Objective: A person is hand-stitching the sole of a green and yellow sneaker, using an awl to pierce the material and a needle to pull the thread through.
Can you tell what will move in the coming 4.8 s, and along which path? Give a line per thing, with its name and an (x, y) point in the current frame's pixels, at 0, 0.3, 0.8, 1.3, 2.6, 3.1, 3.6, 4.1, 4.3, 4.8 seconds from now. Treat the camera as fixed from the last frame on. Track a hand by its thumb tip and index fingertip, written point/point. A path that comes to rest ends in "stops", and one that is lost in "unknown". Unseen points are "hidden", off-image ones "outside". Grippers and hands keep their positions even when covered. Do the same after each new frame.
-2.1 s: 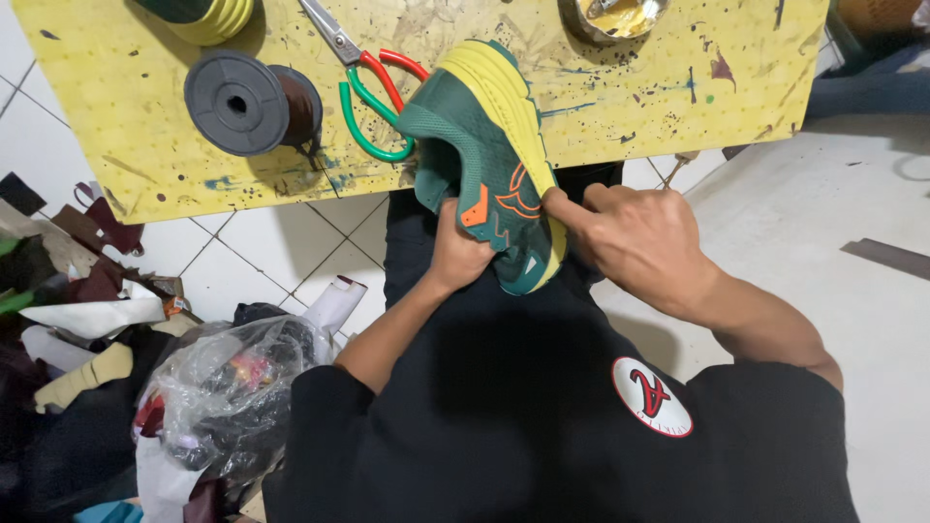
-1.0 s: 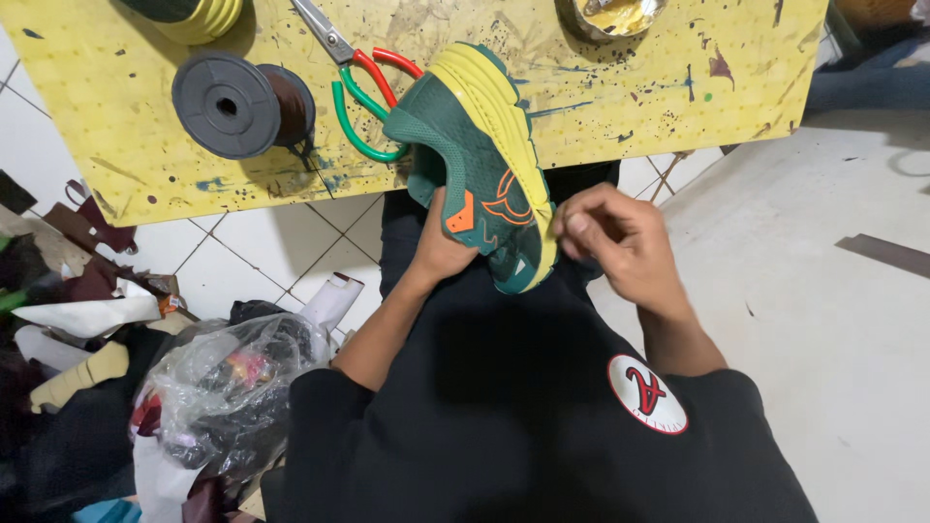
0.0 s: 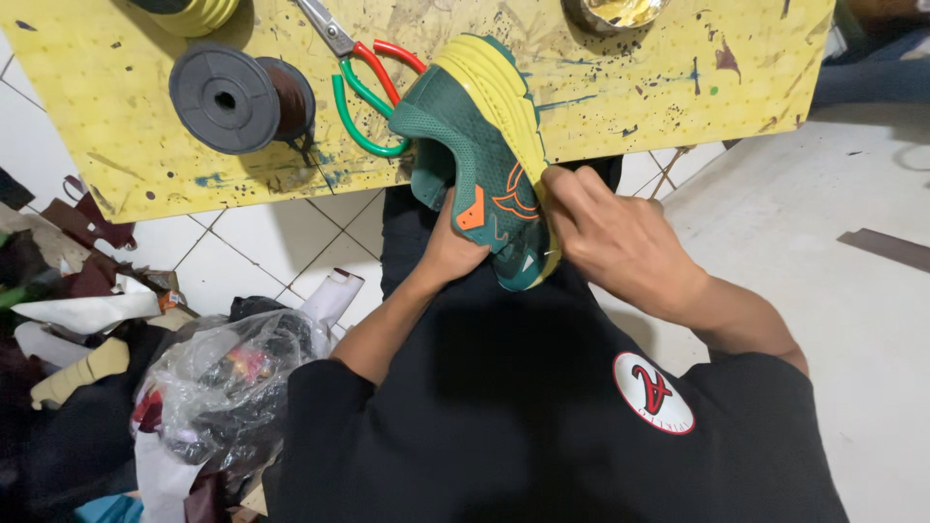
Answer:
stitching awl: (649, 171) (702, 157) (566, 199) hidden (860, 261) hidden hidden hidden hidden hidden
yellow thread: (559, 195) (566, 194) (559, 185) hidden (702, 188) (580, 177) (599, 176) (591, 180) stops
left hand: (514, 221)/(503, 227) (503, 220)/(504, 201) (508, 212)/(500, 207) (515, 214)/(506, 220) (483, 195)/(488, 205) (456, 174)/(472, 183) (388, 166)/(410, 189) (485, 186)/(476, 193) (500, 193)/(491, 190) (510, 198)/(505, 178)
right hand: (559, 204)/(564, 209) (700, 131)/(707, 133) (577, 206)/(567, 199) (562, 197)/(568, 215) (914, 209)/(916, 215) (720, 175)/(752, 131) (525, 225)/(588, 245) (523, 229)/(537, 193) (519, 227)/(557, 211) (515, 225)/(545, 229)

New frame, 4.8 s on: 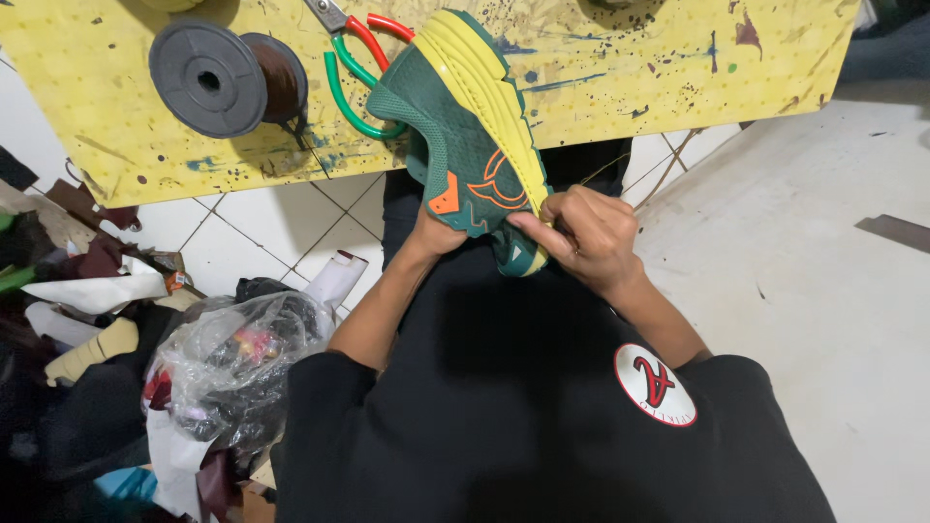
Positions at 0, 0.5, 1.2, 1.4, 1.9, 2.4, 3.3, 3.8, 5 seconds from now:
green and yellow sneaker: (464, 141) (465, 136) (465, 136) (465, 135) (467, 134) (471, 133) (466, 136) (471, 140) (484, 146)
stitching awl: hidden (643, 164) (555, 209) (556, 209) (555, 208) (551, 207) hidden hidden hidden
yellow thread: (600, 170) (592, 165) (583, 152) (583, 152) (583, 152) (583, 152) (583, 152) hidden hidden
left hand: (511, 186)/(506, 165) (494, 218)/(495, 178) (507, 216)/(504, 174) (508, 218)/(504, 172) (510, 220)/(508, 178) (514, 218)/(512, 177) (510, 220)/(504, 176) (421, 187)/(434, 141) (517, 201)/(513, 198)
right hand: (515, 215)/(546, 220) (640, 153)/(628, 131) (565, 218)/(548, 208) (570, 214)/(551, 202) (572, 216)/(552, 203) (562, 222)/(551, 208) (550, 202)/(561, 212) (544, 202)/(561, 205) (581, 212)/(565, 195)

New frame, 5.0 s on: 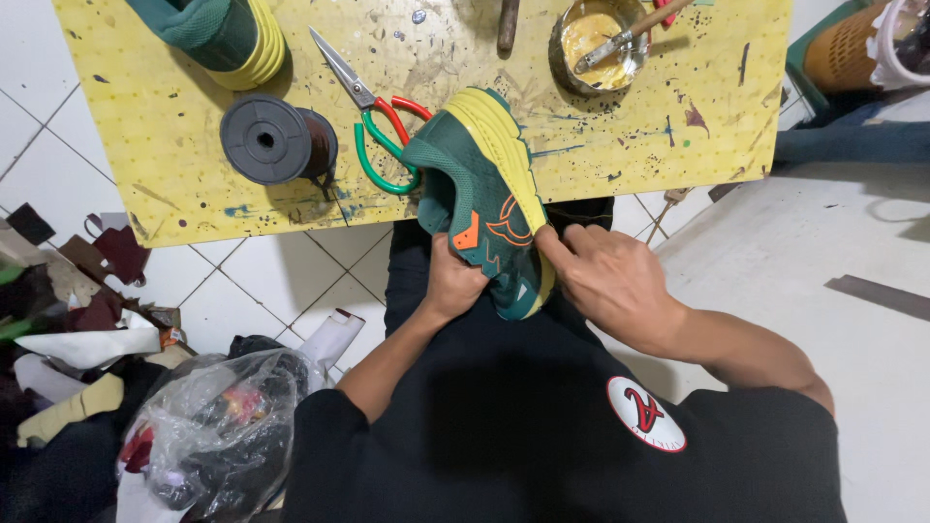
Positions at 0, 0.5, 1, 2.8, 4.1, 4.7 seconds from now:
stitching awl: hidden (590, 218) (583, 265) hidden hidden hidden
yellow thread: hidden (570, 224) (579, 207) (569, 240) (578, 216) (580, 212)
left hand: (512, 246)/(509, 244) (507, 247)/(504, 236) (504, 238)/(497, 245) (477, 227)/(471, 222) (464, 231)/(468, 209) (497, 240)/(501, 214)
right hand: (567, 256)/(554, 241) (608, 227)/(592, 227) (577, 270)/(555, 241) (855, 215)/(844, 188) (521, 271)/(549, 246) (515, 269)/(549, 268)

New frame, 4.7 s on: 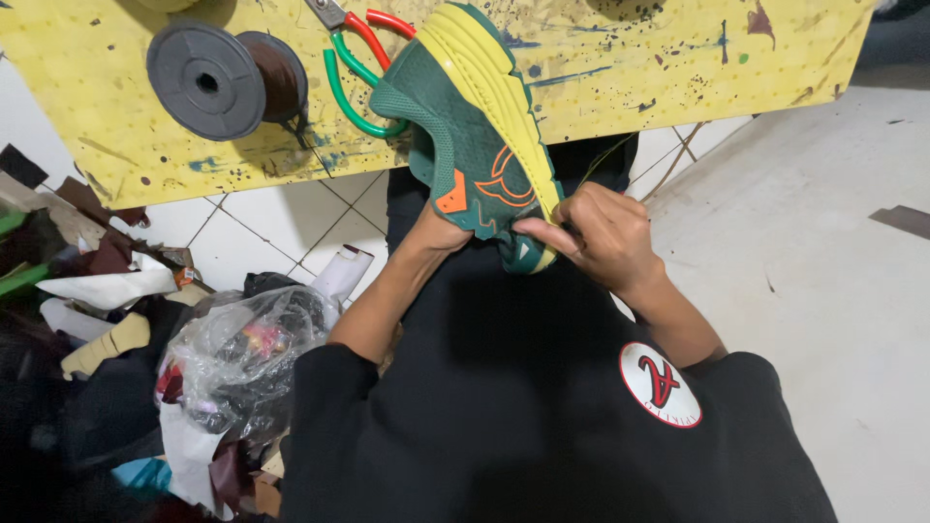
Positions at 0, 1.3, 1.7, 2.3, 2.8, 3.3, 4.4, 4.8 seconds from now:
left hand: (503, 186)/(509, 155) (507, 230)/(507, 188) (508, 230)/(505, 185) (513, 231)/(510, 187) (509, 231)/(504, 188) (509, 230)/(510, 187) (516, 207)/(519, 191) (517, 212)/(511, 210)
right hand: (523, 226)/(563, 225) (574, 226)/(559, 210) (577, 222)/(560, 211) (572, 223)/(572, 219) (567, 208)/(586, 229) (567, 200)/(572, 221) (594, 221)/(576, 214) (590, 221)/(583, 213)

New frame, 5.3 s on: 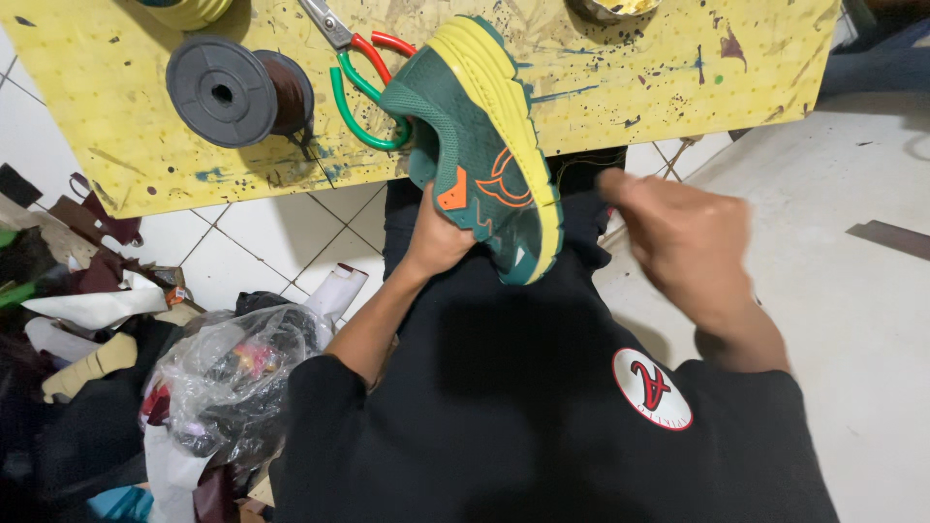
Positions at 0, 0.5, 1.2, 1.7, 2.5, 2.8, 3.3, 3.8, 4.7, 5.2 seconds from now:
stitching awl: (603, 189) (585, 233) hidden hidden hidden hidden hidden hidden hidden (637, 183)
yellow thread: (578, 169) (588, 168) (595, 174) (598, 177) (547, 214) (551, 231) (593, 199) (595, 200) (601, 205) (586, 183)
left hand: (505, 227)/(490, 207) (532, 216)/(509, 212) (523, 219)/(515, 212) (497, 203)/(493, 197) (440, 176)/(462, 162) (422, 166)/(444, 179) (504, 200)/(509, 166) (518, 210)/(525, 183) (513, 210)/(522, 195) (489, 224)/(499, 213)
right hand: (632, 192)/(613, 201) (570, 215)/(562, 226) (568, 208)/(566, 204) (750, 135)/(757, 127) (531, 231)/(569, 232) (528, 230)/(580, 253) (542, 243)/(564, 208) (535, 242)/(559, 245) (533, 240)/(554, 238) (649, 191)/(622, 172)

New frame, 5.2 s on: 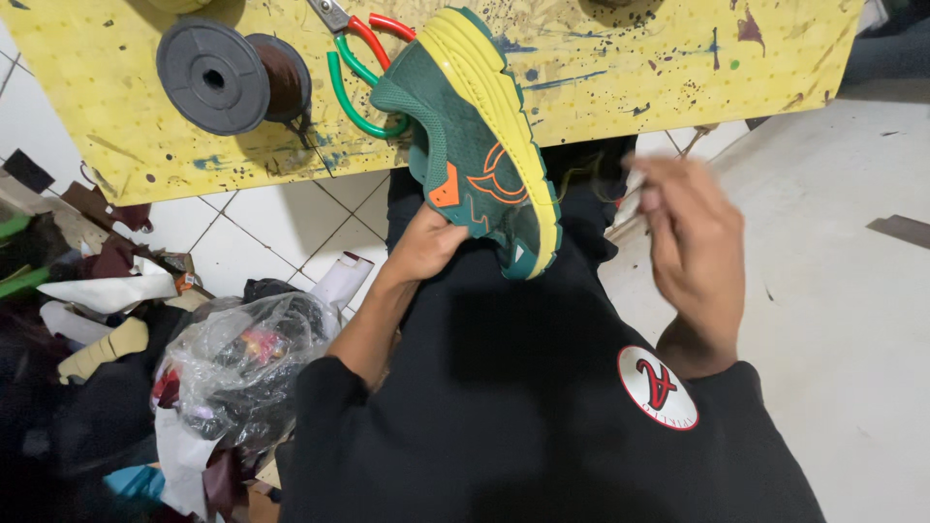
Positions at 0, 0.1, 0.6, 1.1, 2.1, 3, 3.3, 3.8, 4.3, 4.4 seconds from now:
stitching awl: (639, 177) (602, 206) (560, 219) (558, 219) (555, 214) hidden hidden hidden hidden hidden
left hand: (488, 217)/(498, 206) (491, 222)/(495, 215) (513, 239)/(513, 201) (516, 239)/(513, 195) (516, 238)/(514, 197) (512, 239)/(513, 192) (442, 166)/(465, 137) (473, 186)/(486, 159) (520, 212)/(518, 182) (524, 214)/(520, 194)
right hand: (651, 186)/(624, 166) (617, 216)/(591, 198) (572, 232)/(557, 217) (578, 231)/(562, 220) (564, 223)/(579, 239) (562, 212)/(579, 222) (559, 216)/(574, 221) (578, 218)/(563, 215) (585, 233)/(576, 224) (585, 228)/(578, 221)

